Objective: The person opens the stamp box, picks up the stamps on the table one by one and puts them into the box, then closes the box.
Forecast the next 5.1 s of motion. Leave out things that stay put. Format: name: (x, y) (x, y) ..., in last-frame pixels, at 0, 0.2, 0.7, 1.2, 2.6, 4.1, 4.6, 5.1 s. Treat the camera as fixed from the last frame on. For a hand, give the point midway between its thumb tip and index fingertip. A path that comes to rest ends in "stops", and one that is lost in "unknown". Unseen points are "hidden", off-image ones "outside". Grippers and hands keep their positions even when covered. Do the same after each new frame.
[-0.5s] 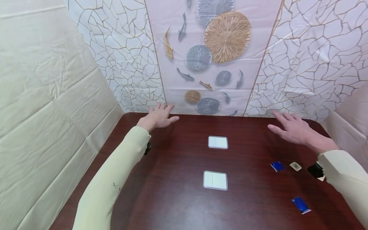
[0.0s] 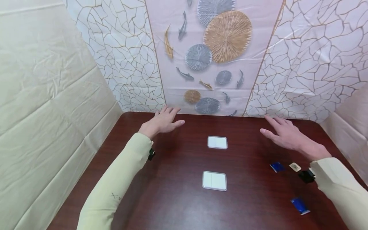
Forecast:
left hand: (186, 114) (188, 116) (192, 120) (195, 128) (207, 155) (211, 172) (209, 178) (209, 179)
right hand: (265, 123) (260, 123) (252, 125) (245, 130) (229, 153) (219, 174) (218, 178) (217, 179)

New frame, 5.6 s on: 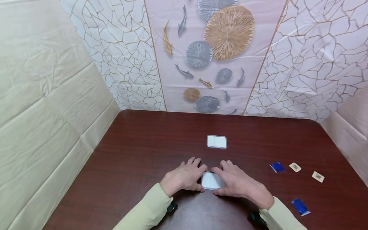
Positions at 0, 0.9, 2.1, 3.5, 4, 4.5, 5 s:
clear plastic box lid: (214, 181) (214, 181) (214, 181) (214, 179) (217, 176) (218, 174) (218, 171)
right hand: (216, 180) (215, 180) (215, 180) (217, 180) (222, 177) (222, 174) (222, 172)

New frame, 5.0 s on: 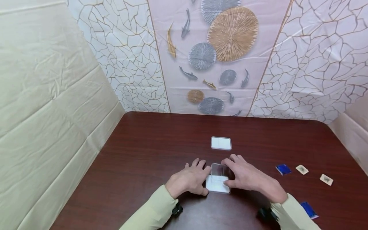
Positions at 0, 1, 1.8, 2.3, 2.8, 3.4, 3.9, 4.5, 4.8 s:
clear plastic box lid: (222, 173) (222, 165) (220, 161) stops
right hand: (226, 174) (225, 165) (223, 161) (221, 161) (221, 161) (223, 162) (229, 162) (235, 164) (239, 166)

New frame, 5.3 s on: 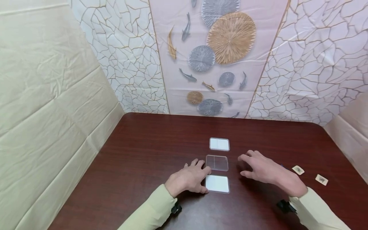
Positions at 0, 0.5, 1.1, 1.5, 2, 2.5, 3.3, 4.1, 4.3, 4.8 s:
left hand: (212, 182) (212, 179) (213, 168) (215, 158) (216, 151) (213, 145) (212, 140) (214, 141) stops
right hand: (242, 166) (245, 164) (245, 161) (243, 156) (239, 151) (235, 146) (228, 141) (223, 141) (222, 141) (219, 142)

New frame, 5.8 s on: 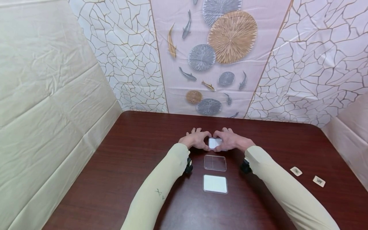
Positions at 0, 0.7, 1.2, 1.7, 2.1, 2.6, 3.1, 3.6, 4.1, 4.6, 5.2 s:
clear plastic box lid: (218, 144) (218, 142) (220, 139) (222, 133) (220, 131) stops
right hand: (217, 144) (218, 143) (221, 139) (221, 133) (220, 131) (219, 130) (218, 130) (218, 131) (221, 130) (224, 131) (233, 134)

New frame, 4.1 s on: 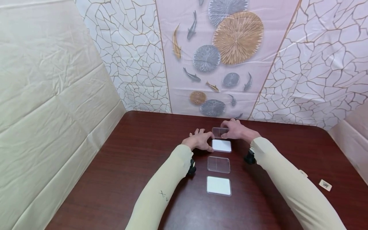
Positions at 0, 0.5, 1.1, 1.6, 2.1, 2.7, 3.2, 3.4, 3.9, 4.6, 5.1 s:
right hand: (224, 132) (228, 132) (237, 135) (244, 138) (252, 142) (261, 148) (269, 152) (273, 155) (280, 164) (284, 172) (286, 172)

